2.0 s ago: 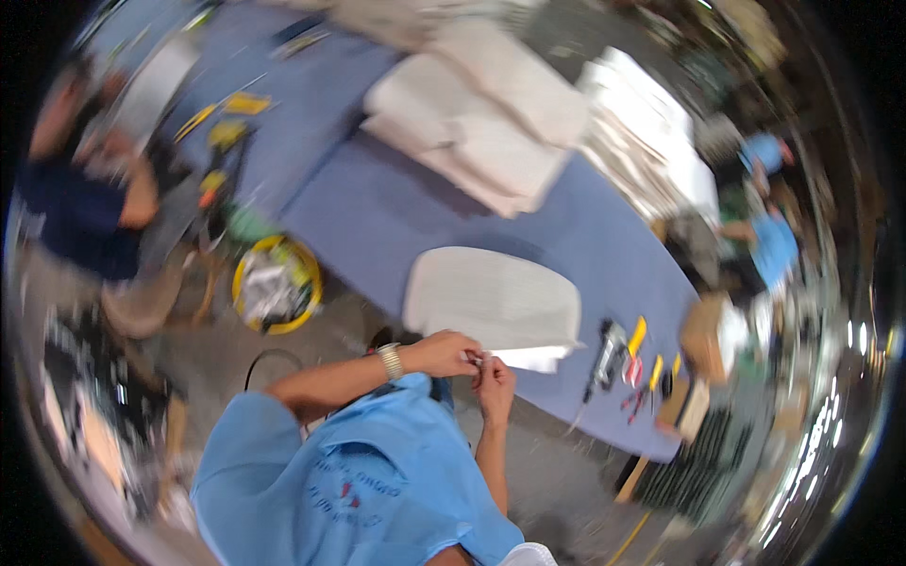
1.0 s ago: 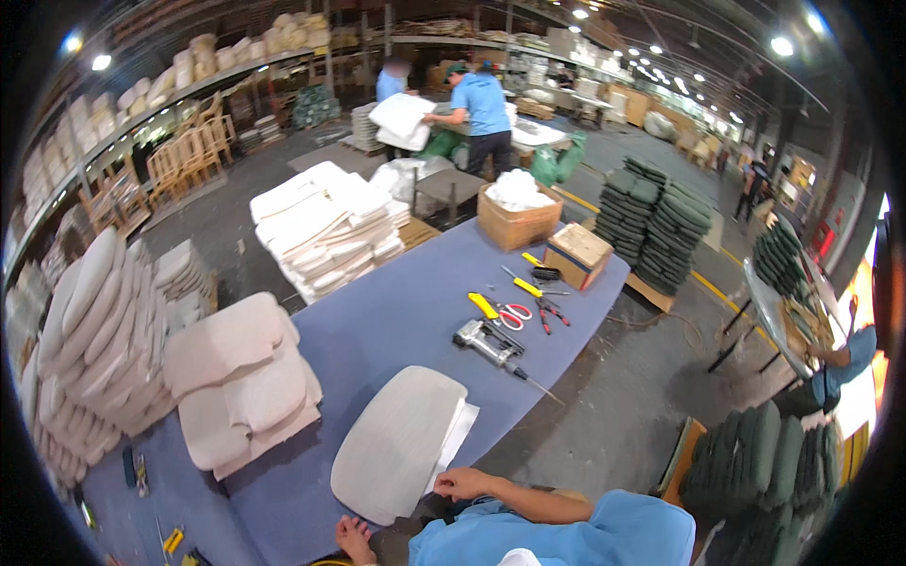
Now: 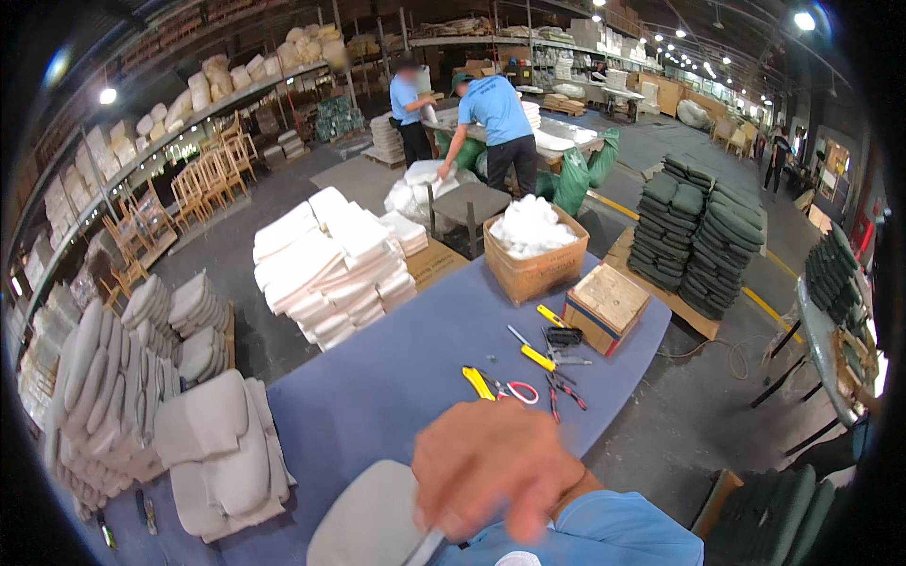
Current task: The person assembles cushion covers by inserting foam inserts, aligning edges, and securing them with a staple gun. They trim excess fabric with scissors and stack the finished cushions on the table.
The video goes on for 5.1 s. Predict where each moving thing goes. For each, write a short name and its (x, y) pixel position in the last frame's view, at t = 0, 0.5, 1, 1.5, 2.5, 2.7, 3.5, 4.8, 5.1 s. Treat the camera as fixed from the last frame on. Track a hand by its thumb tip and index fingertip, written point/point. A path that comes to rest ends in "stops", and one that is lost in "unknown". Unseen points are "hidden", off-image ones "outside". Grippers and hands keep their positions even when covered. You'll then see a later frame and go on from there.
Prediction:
grey fabric-covered cushion: (368, 521) (388, 502) (420, 534) (429, 527) (424, 525) (425, 523) (422, 526) (419, 516) (427, 514)
left hand: (336, 539)/(338, 538) (364, 508)/(362, 508) (381, 538)/(378, 536) (410, 506)/(405, 494) (417, 490)/(410, 470) (448, 508)/(430, 469) (454, 512)/(430, 478) (437, 511)/(437, 484) (432, 510)/(426, 479)
right hand: (538, 536)/(452, 528) (388, 477)/(384, 467) (420, 475)/(418, 473) (424, 467)/(422, 467) (459, 496)/(448, 479) (458, 497)/(450, 480) (448, 488)/(449, 479) (445, 484)/(451, 467) (437, 486)/(443, 468)

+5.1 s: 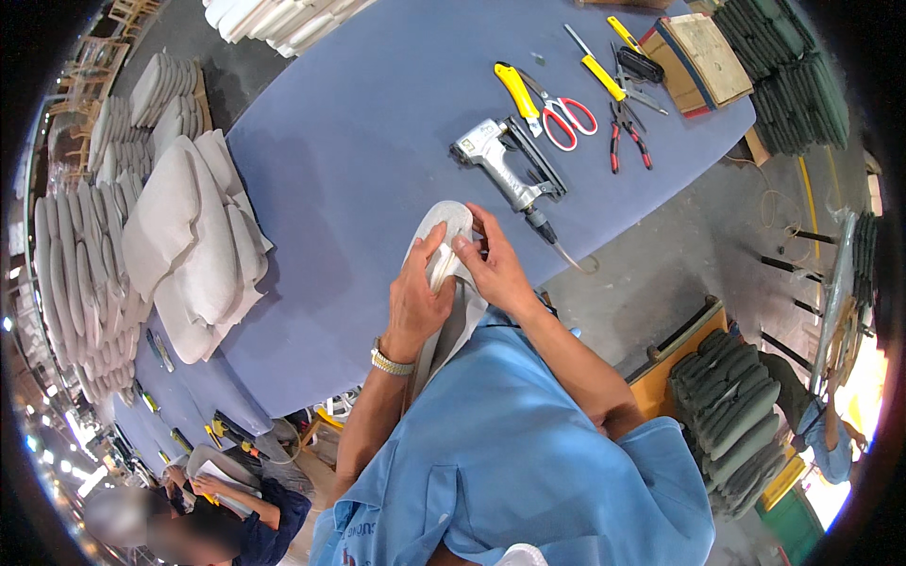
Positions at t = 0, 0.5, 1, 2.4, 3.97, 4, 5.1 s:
grey fabric-covered cushion: (442, 297) (447, 291) (447, 292) (442, 293) (441, 305) (441, 304) (445, 326)
silver pneumatic staple gun: (507, 166) (507, 159) (551, 219) (515, 268) (518, 265) (518, 264) (513, 203)
left hand: (447, 277)/(442, 231) (455, 277)/(458, 241) (451, 278)/(454, 243) (453, 286)/(463, 245) (463, 278)/(459, 216) (461, 279)/(458, 217) (365, 320)/(340, 306)
right hand: (456, 240)/(466, 207) (495, 192)/(500, 154) (531, 243)/(536, 203) (516, 294)/(513, 259) (511, 282)/(512, 259) (511, 282)/(512, 259) (471, 26)/outside

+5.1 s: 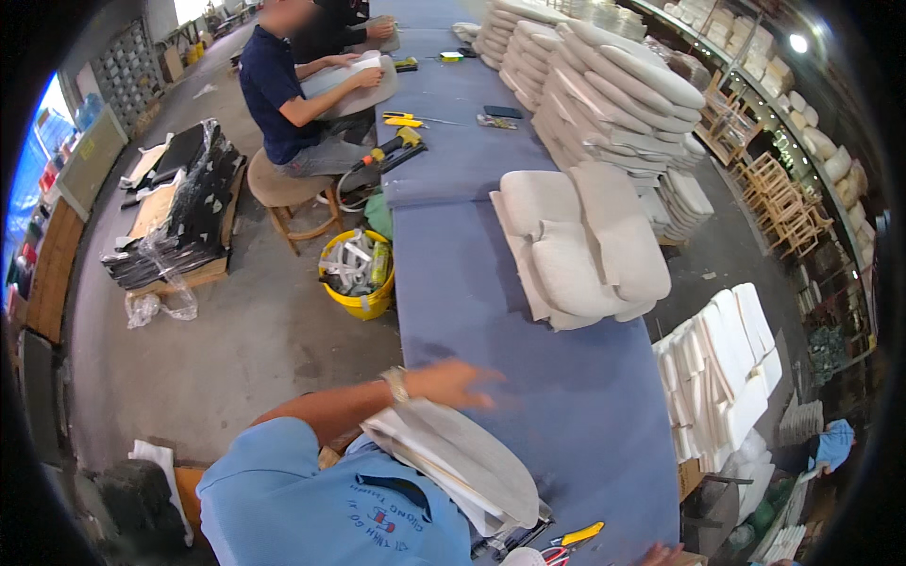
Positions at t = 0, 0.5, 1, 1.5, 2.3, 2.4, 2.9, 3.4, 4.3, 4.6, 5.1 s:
grey fabric-covered cushion: (453, 464) (454, 448) (516, 419) (543, 417) (548, 422) (546, 429) (638, 453) (584, 452) (465, 435) (482, 454) (490, 455)
left hand: (484, 405)/(496, 380) (408, 372)/(415, 382) (444, 308)/(479, 332) (468, 309)/(488, 347) (475, 343)/(490, 374) (475, 346)/(489, 377) (663, 302)/(637, 362) (627, 401)/(639, 394) (516, 414)/(522, 410) (527, 450)/(539, 440) (536, 470)/(556, 464)
right hand: (639, 518)/(654, 521) (562, 488)/(540, 479) (599, 486)/(583, 470) (601, 495)/(594, 483) (501, 410)/(508, 410) (475, 418)/(479, 415) (615, 447)/(670, 436) (593, 425)/(635, 417) (568, 441)/(589, 426) (562, 458)/(573, 449) (555, 465)/(565, 462)

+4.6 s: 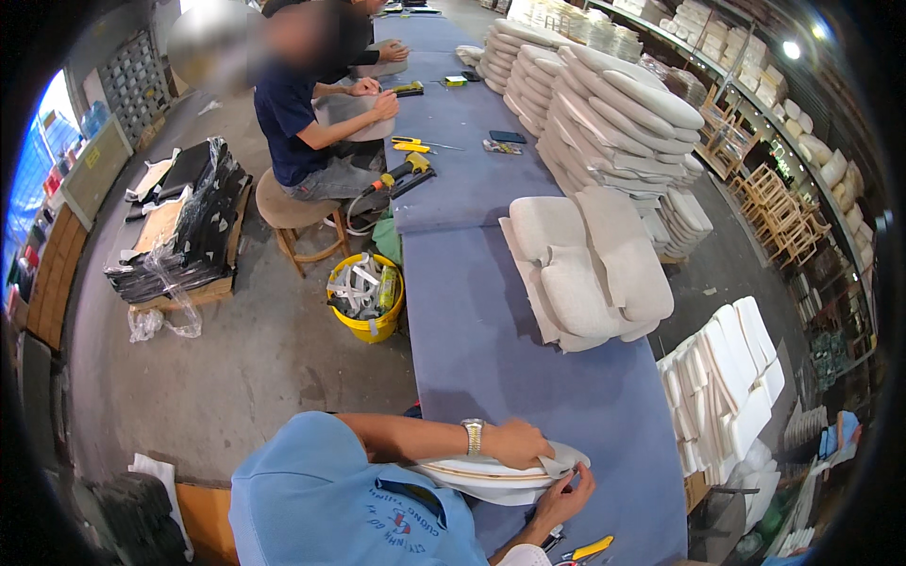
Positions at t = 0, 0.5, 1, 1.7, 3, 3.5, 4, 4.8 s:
grey fabric-covered cushion: (495, 473) (500, 473) (499, 478) (500, 479) (480, 479) (477, 463) (537, 470) (524, 487)
left hand: (538, 467)/(550, 457) (547, 487)/(566, 479) (549, 471)/(561, 470) (549, 463)/(555, 462) (490, 360)/(487, 334) (484, 353)/(481, 346) (580, 558)/(588, 554) (552, 474)/(566, 470)
right hand: (572, 474)/(582, 465) (564, 481)/(574, 477) (552, 472)/(561, 469) (550, 475)/(560, 464) (579, 485)/(580, 482) (572, 468)/(574, 464) (554, 484)/(573, 480) outside

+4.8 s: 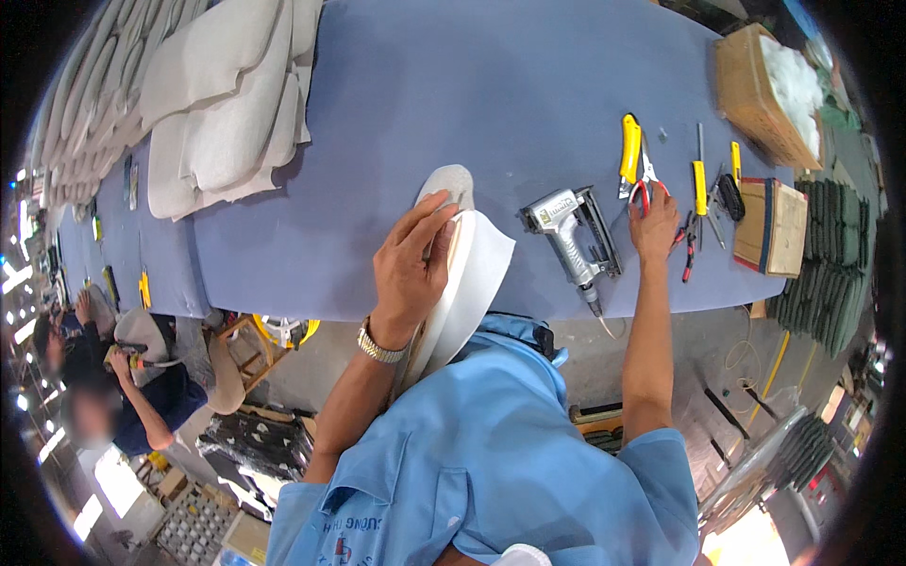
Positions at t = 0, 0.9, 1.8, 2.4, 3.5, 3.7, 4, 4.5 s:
red and white scissors: (648, 184) (518, 319) (478, 325) (492, 329) (480, 316) (476, 316) (475, 321) (471, 313)
left hand: (449, 226)/(451, 201) (441, 225)/(440, 216) (433, 239)/(440, 227) (437, 239)/(447, 230) (442, 243)/(452, 242) (437, 242)/(447, 241) (435, 237)/(445, 233) (439, 238)/(450, 231)
right hand: (635, 206)/(657, 183) (482, 323)/(477, 302) (471, 289)/(436, 311) (483, 305)/(458, 318) (469, 284)/(451, 308) (463, 289)/(450, 311) (477, 289)/(438, 310) (460, 278)/(435, 299)

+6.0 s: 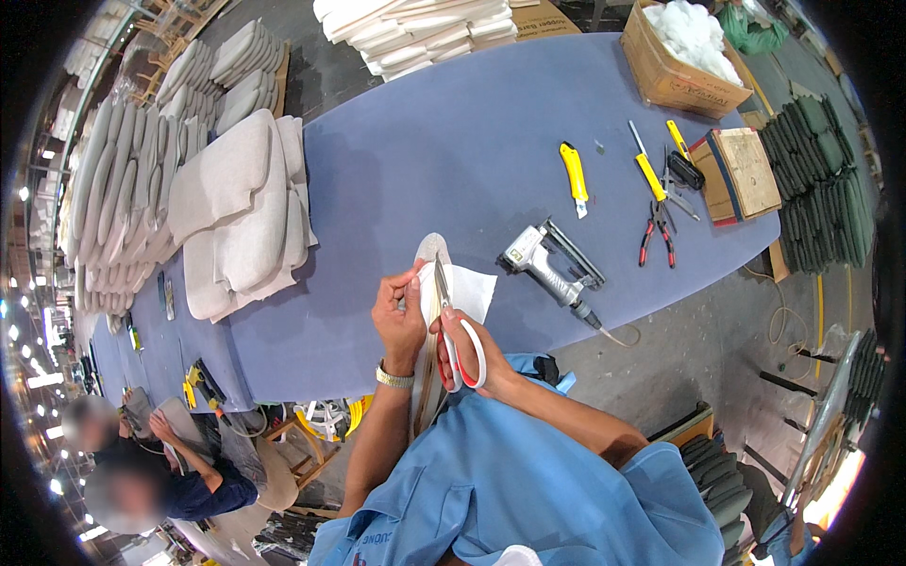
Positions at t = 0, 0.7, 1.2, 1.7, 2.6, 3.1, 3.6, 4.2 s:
grey fabric-covered cushion: (436, 328) (429, 338) (393, 341) (372, 246) (421, 295) (413, 223) (415, 223) (401, 227)
red and white scissors: (454, 328) (473, 335) (596, 279) (557, 278) (451, 324) (452, 257) (456, 281) (442, 299)
left hand: (413, 282)/(413, 276) (450, 223)/(453, 244) (352, 220)/(373, 255) (252, 344)/(275, 338) (371, 356)/(375, 342) (405, 321)/(418, 311) (438, 331)/(411, 315) (386, 346)/(382, 331)
right hand: (446, 310)/(433, 334) (453, 322)/(446, 339) (591, 265)/(574, 264) (536, 282)/(536, 270) (423, 321)/(446, 297) (436, 266)/(450, 232) (439, 303)/(442, 272) (411, 316)/(416, 282)

